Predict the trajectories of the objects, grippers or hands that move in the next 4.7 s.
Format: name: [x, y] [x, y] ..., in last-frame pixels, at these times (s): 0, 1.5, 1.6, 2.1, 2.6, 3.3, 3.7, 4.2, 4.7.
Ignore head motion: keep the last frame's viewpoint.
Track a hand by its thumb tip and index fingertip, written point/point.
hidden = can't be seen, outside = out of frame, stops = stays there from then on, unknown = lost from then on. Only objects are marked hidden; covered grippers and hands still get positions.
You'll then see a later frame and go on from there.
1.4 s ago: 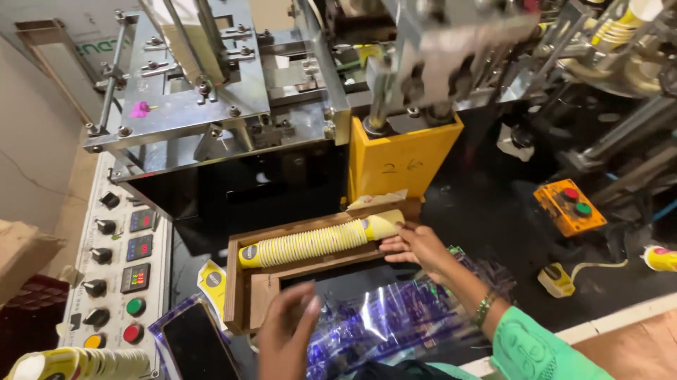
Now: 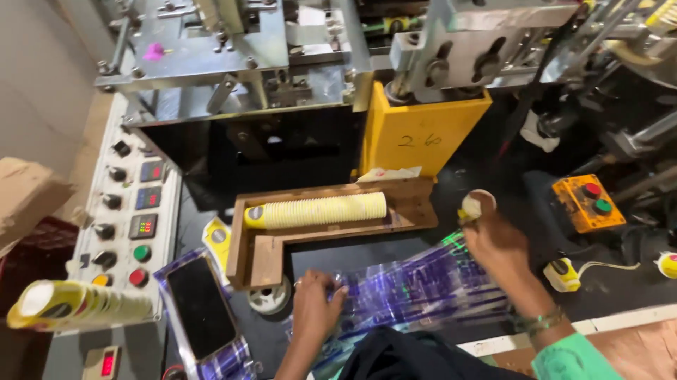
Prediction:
long stack of yellow paper cups: [315, 210] [315, 210] [315, 210] [327, 239] [418, 257] [408, 256] [385, 285] [445, 311] [503, 316]
yellow paper cup: [476, 206] [464, 219] stops
clear plastic sleeve with purple print: [397, 290] [367, 304] [365, 302] [328, 271] [365, 273] [369, 215] [368, 268] [473, 311] [488, 310]
left hand: [346, 291]/[331, 288] [337, 292]/[335, 285] [327, 288]/[326, 282] [263, 244]/[265, 235] [351, 246]/[348, 241] [419, 334]/[423, 328] [451, 366]/[437, 363] outside/[462, 314] [488, 366]/[489, 339]
right hand: [460, 224]/[468, 203] [369, 323]/[363, 317] [363, 323]/[358, 310] [377, 243]/[384, 238] [405, 246]/[395, 190] [453, 303]/[426, 279] [478, 331]/[467, 301] [470, 318]/[481, 333] [566, 261]/[546, 263]

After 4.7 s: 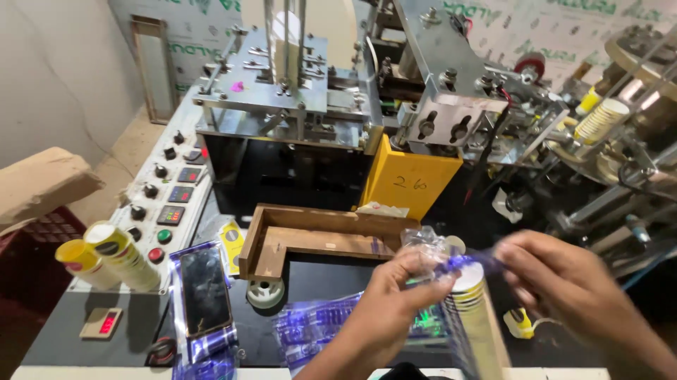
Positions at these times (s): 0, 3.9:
right hand: [512, 264]/[501, 268] [17, 269]/[34, 268]

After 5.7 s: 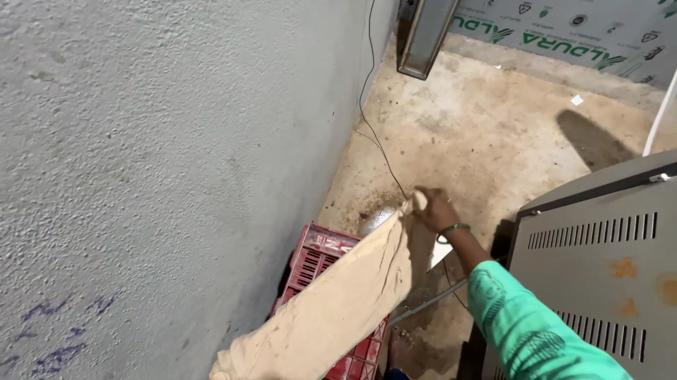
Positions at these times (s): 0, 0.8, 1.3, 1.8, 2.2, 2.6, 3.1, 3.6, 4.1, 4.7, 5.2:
beige cloth: [330, 301] [319, 314] [317, 306] [317, 306] [317, 306] [317, 306] [317, 306] [317, 306] [317, 306] [317, 306] [319, 314]
thick stack of curved white paper blanks: [438, 251] [438, 251] [438, 251] [402, 217] [407, 205] [413, 189] [431, 185] [439, 185] [443, 182] [464, 242] [457, 269]
right hand: [415, 209]/[417, 187] [381, 296]/[380, 287] [403, 238]/[397, 221] [402, 237]/[399, 228] [403, 236]/[400, 228] [410, 237]/[408, 231] [397, 251]/[398, 203] [399, 255]/[400, 213] [395, 248]/[404, 215] [449, 268]/[441, 230] [421, 287]/[409, 258]

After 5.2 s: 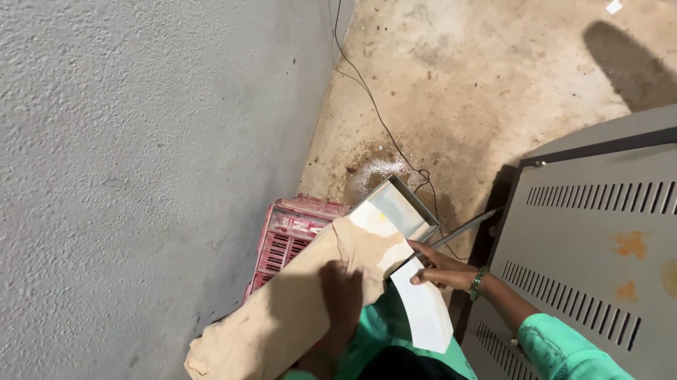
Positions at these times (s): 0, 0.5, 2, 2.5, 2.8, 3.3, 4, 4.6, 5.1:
beige cloth: [296, 301] [304, 276] [318, 310] stops
thick stack of curved white paper blanks: [425, 304] [431, 294] outside outside hidden hidden outside outside hidden
left hand: [368, 267]/[340, 260] [365, 227]/[356, 212] outside outside outside outside outside outside outside
right hand: [414, 283]/[412, 242] [425, 284]/[416, 243] outside unknown

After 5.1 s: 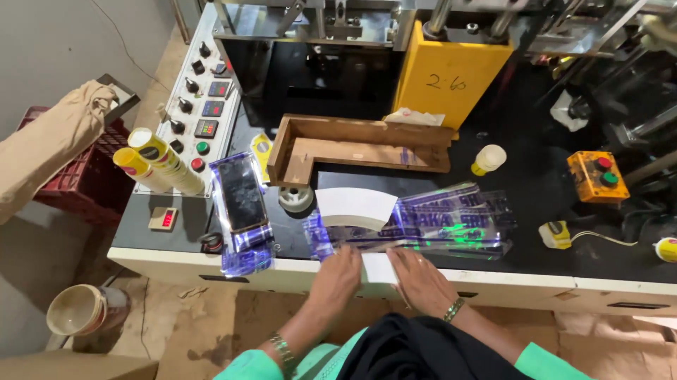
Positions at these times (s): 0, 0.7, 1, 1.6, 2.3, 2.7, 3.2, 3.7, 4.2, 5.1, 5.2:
thin bunch of curved white paper blanks: [378, 267] [431, 241] [438, 219] [446, 221] hidden hidden hidden hidden hidden hidden hidden
thin bunch of curved white paper blanks: hidden hidden hidden [387, 267] [440, 217] [446, 221] [446, 221] hidden hidden hidden hidden
thin bunch of curved white paper blanks: hidden hidden hidden hidden hidden hidden [383, 272] [440, 219] [442, 213] hidden hidden
thin bunch of curved white paper blanks: hidden hidden hidden hidden hidden hidden hidden hidden [364, 204] [436, 212] [434, 212]
left hand: [357, 283]/[350, 260] [350, 241]/[360, 213] [338, 214]/[342, 186] [361, 272]/[364, 260] [337, 216]/[344, 182] [341, 205]/[343, 193] [361, 276]/[362, 263] [347, 215]/[352, 191] [342, 210]/[345, 193] [336, 212]/[342, 183] [333, 211]/[338, 187]
right hand: [395, 283]/[391, 248] [443, 268]/[451, 243] [441, 239]/[455, 210] [400, 283]/[398, 249] [447, 243]/[462, 222] [377, 225]/[381, 185] [396, 286]/[394, 255] [450, 248]/[463, 224] [376, 228]/[376, 189] [445, 235]/[458, 213] [440, 234]/[455, 214]

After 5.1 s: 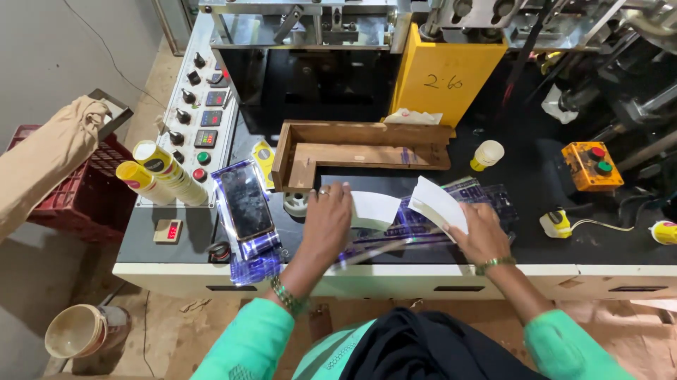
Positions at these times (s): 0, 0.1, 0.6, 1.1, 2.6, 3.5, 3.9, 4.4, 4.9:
thin bunch of curved white paper blanks: hidden hidden [369, 207] [391, 270] [442, 203] [442, 203] [442, 203] hidden hidden
thin bunch of curved white paper blanks: hidden hidden hidden hidden [394, 259] [385, 257] [391, 256] [434, 199] [444, 203]
left hand: [339, 209]/[345, 180] [336, 209]/[340, 185] [340, 221]/[343, 198] [370, 276]/[370, 268] [370, 266]/[372, 259] [362, 263]/[361, 248] [370, 264]/[373, 246] [341, 215]/[344, 197] [368, 275]/[371, 256]
right hand: [448, 228]/[460, 205] [443, 228]/[456, 206] [386, 232]/[383, 191] [409, 285]/[403, 260] [413, 272]/[406, 253] [401, 271]/[394, 236] [408, 271]/[404, 249] [431, 226]/[449, 193] [400, 288]/[396, 254]

